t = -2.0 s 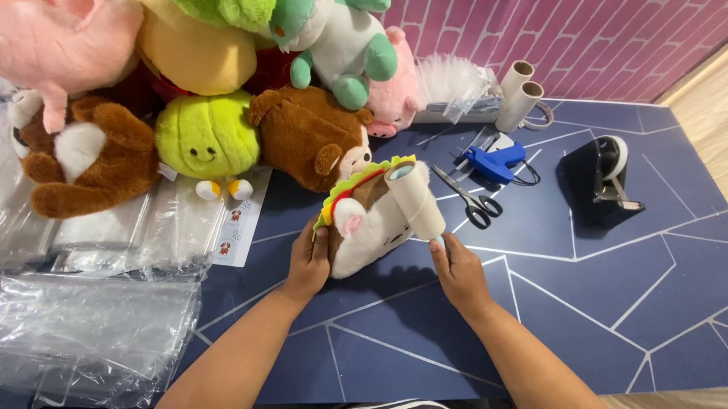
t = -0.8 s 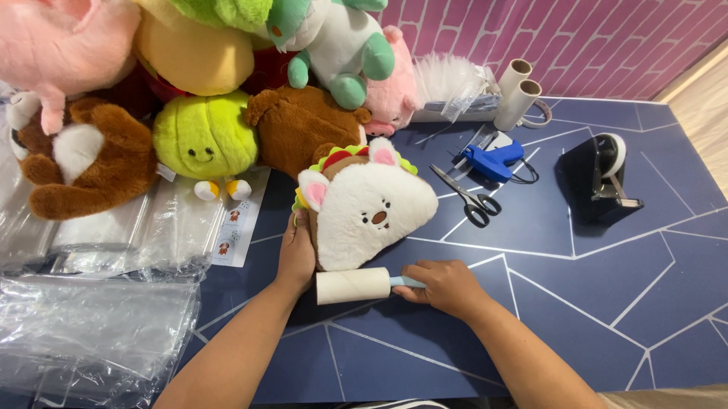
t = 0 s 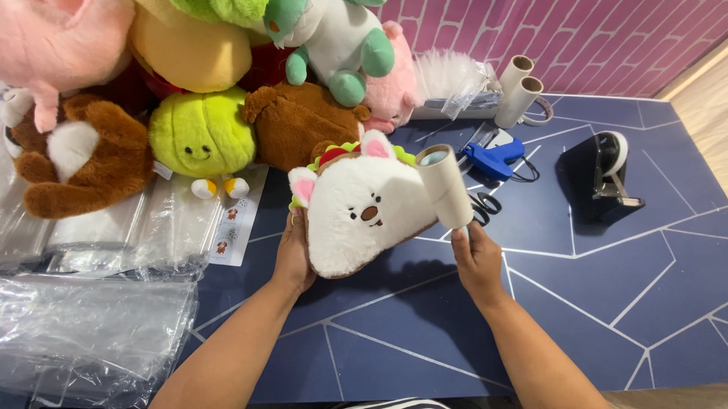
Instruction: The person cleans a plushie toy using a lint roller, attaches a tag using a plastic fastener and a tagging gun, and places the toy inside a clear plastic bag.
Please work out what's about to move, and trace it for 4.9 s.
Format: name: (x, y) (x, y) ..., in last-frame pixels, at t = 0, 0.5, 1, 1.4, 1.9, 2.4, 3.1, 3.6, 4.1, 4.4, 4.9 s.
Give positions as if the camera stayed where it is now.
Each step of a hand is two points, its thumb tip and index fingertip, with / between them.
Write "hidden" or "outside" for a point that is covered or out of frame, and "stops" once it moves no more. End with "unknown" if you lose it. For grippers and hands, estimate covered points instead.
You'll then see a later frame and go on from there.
white taco-shaped plush toy: (364, 207) (360, 201) (360, 196) (354, 196) (348, 193) (352, 190) (359, 198) (361, 198) (358, 197) (358, 209) (366, 216)
lint roller with light blue handle: (448, 193) (402, 226) (361, 279) (430, 214) (424, 206) (390, 228) (383, 232) (368, 249) (381, 237) (423, 201) (403, 219)
left hand: (294, 208)/(306, 196) (292, 209)/(305, 197) (297, 218)/(299, 201) (289, 202)/(301, 197) (281, 209)/(294, 192) (282, 210)/(292, 195) (293, 217)/(304, 202) (293, 217)/(305, 202) (292, 216)/(301, 201) (300, 220)/(312, 206) (310, 222)/(327, 208)
right hand: (460, 229)/(457, 241) (424, 252)/(431, 249) (394, 283)/(402, 268) (447, 242)/(447, 246) (437, 235)/(437, 238) (417, 255)/(420, 244) (408, 261)/(414, 255) (400, 272)/(407, 262) (406, 265)/(415, 256) (438, 239)/(442, 236) (422, 253)/(432, 245)

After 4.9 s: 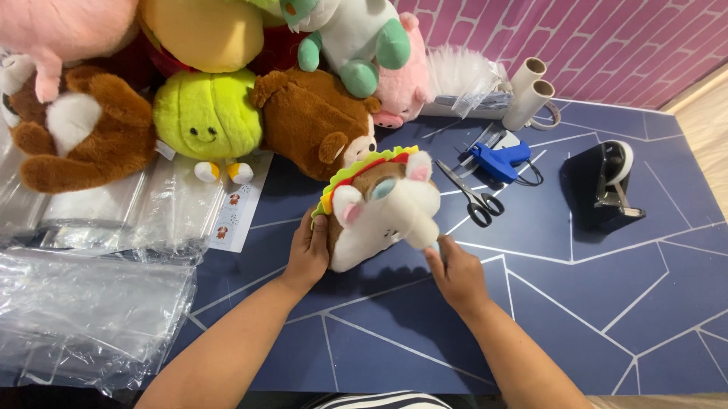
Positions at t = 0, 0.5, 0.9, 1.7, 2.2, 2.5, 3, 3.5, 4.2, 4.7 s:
white taco-shaped plush toy: (373, 211) (400, 235) (408, 250) (391, 256) (384, 255) (384, 262) (393, 283) (393, 287) (391, 273) (364, 223)
lint roller with light blue handle: (408, 216) (489, 173) (462, 176) (439, 204) (433, 263) (443, 240) (461, 270) (456, 260) (433, 228) (437, 173)
left hand: (316, 214)/(334, 200) (361, 252)/(372, 235) (375, 291)/(366, 207) (363, 246)/(340, 197) (354, 239)/(343, 208) (352, 245)/(348, 205) (362, 258)/(362, 214) (364, 258)/(365, 216) (357, 245)/(355, 209) (333, 223)/(308, 196)
right hand: (426, 251)/(435, 243) (493, 208)/(465, 222) (461, 213)/(453, 213) (465, 227)/(464, 239) (477, 233)/(479, 252) (500, 229)/(501, 260) (522, 257)/(530, 291) (517, 243)/(524, 274) (487, 208)/(500, 241) (480, 177)/(467, 208)

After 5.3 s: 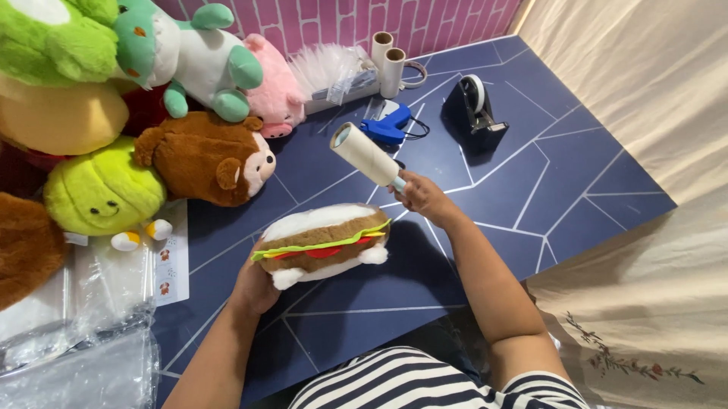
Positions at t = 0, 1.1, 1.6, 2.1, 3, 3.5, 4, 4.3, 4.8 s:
white taco-shaped plush toy: (323, 243) (377, 272) (363, 251) (345, 238) (311, 214) (313, 226) (319, 233) (319, 238) (326, 242)
lint roller with light blue handle: (369, 158) (398, 216) (409, 195) (377, 232) (414, 180) stops
small paper tag with a cartoon print: hidden hidden hidden hidden hidden (375, 64) (381, 53) (346, 185) (348, 206)
left hand: (267, 234)/(282, 231) (346, 317)/(344, 275) (319, 256)/(309, 242) (295, 246)/(284, 232) (267, 235)/(252, 220) (268, 256)/(253, 233) (281, 268)/(254, 222) (286, 273)/(274, 234) (312, 209)/(288, 183)
right hand: (404, 179)/(386, 185) (426, 245)/(418, 228) (435, 217)/(429, 206) (405, 246)/(408, 235) (432, 201)/(430, 188) (378, 83)/(372, 71) (388, 55)/(388, 51) (351, 174)/(340, 166) (356, 194)/(350, 185)

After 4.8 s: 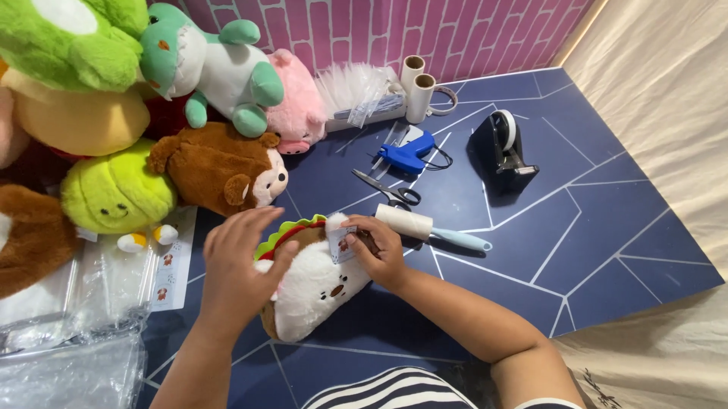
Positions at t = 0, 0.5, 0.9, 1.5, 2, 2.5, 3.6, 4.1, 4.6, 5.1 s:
blue tagging gun: (406, 151) (406, 151) (406, 151) (406, 151) (406, 151) (406, 151) (408, 142) (386, 241) (388, 255) (387, 253)
left hand: (299, 245)/(282, 213) (331, 227)/(324, 228) (328, 221)/(325, 229) (332, 221)/(329, 225) (332, 226)/(325, 227) (331, 230)/(323, 229) (334, 234)/(327, 229) (330, 229)/(325, 227) (331, 229)/(327, 225) (332, 231)/(332, 222)
right hand: (352, 232)/(347, 221) (363, 225)/(356, 222) (345, 221)/(342, 214) (339, 224)/(335, 210) (355, 207)/(348, 191) (429, 172)/(434, 157) (407, 162)/(415, 140) (374, 255)/(374, 219) (374, 274)/(370, 233) (376, 274)/(371, 231)

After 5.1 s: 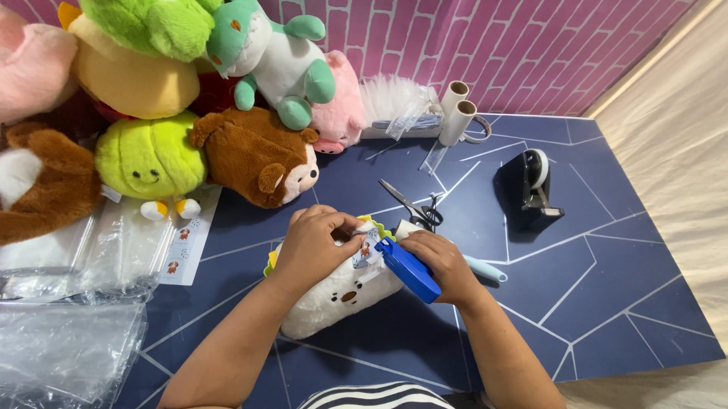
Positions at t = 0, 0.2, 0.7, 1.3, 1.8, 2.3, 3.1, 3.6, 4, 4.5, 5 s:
white taco-shaped plush toy: (339, 286) (339, 285) (337, 285) (337, 284) (337, 285) (333, 281) (336, 278) (334, 281) (333, 282) (323, 273) (326, 267)
small paper tag with a cartoon print: (365, 250) (366, 253) (363, 255) (364, 257) (364, 258) (356, 241) (356, 248) (361, 247) (361, 246) (376, 203) (376, 203)
blue tagging gun: (408, 269) (406, 268) (397, 268) (394, 269) (392, 269) (415, 277) (473, 211) (469, 214) (466, 239) stops
left hand: (360, 237)/(360, 229) (361, 238)/(361, 228) (362, 244)/(368, 231) (363, 243)/(369, 234) (362, 241)/(366, 231) (351, 233)/(357, 214) (358, 235)/(361, 223) (358, 230)/(363, 222) (359, 230)/(364, 220) (299, 252)/(260, 214) (306, 284)/(269, 229)
right hand: (393, 288)/(396, 244) (397, 281)/(397, 244) (387, 277)/(393, 241) (388, 270)/(394, 252) (380, 268)/(388, 246) (404, 263)/(401, 243) (473, 229)/(489, 205) (469, 233)/(489, 198) (369, 299)/(380, 227) (354, 298)/(372, 225) (373, 269)/(379, 213)

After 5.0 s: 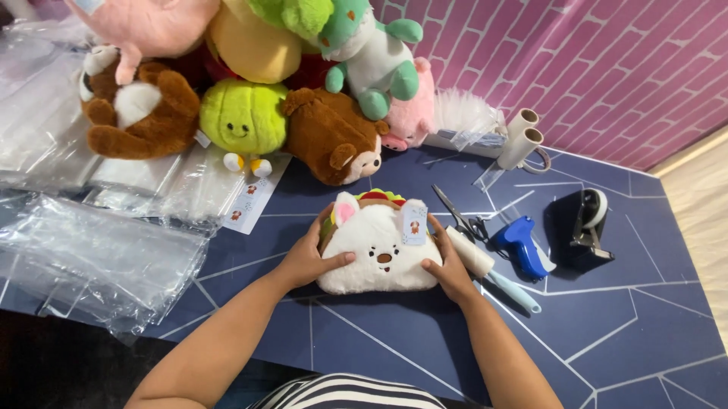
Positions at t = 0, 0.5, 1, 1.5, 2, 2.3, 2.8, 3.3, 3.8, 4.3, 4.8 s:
white taco-shaped plush toy: (379, 245) (375, 245) (385, 245) (412, 227) (412, 227) (412, 227) (412, 227) (412, 227) (412, 227) (403, 228) (388, 233)
clear plastic bag: hidden (97, 258) (122, 236) (302, 264) (350, 283) (410, 253) (279, 229) (275, 257) (283, 281) (267, 279) (266, 264)
left hand: (357, 256)/(331, 201) (179, 291)/(177, 274) (117, 288)/(112, 301) (258, 324)/(250, 318) (320, 310)/(298, 317) (300, 293)/(296, 248) (236, 265)/(272, 246) (210, 273)/(243, 257) (311, 300)/(300, 269) (286, 291)/(308, 265) (327, 276)/(319, 281)
right hand: (417, 261)/(430, 214) (419, 260)/(428, 218) (428, 257)/(436, 216) (461, 233)/(488, 210) (403, 291)/(393, 284) (489, 247)/(470, 250) (310, 327)/(304, 268) (339, 281)/(329, 275) (308, 332)/(299, 329) (429, 242)/(451, 212) (415, 261)/(440, 221)

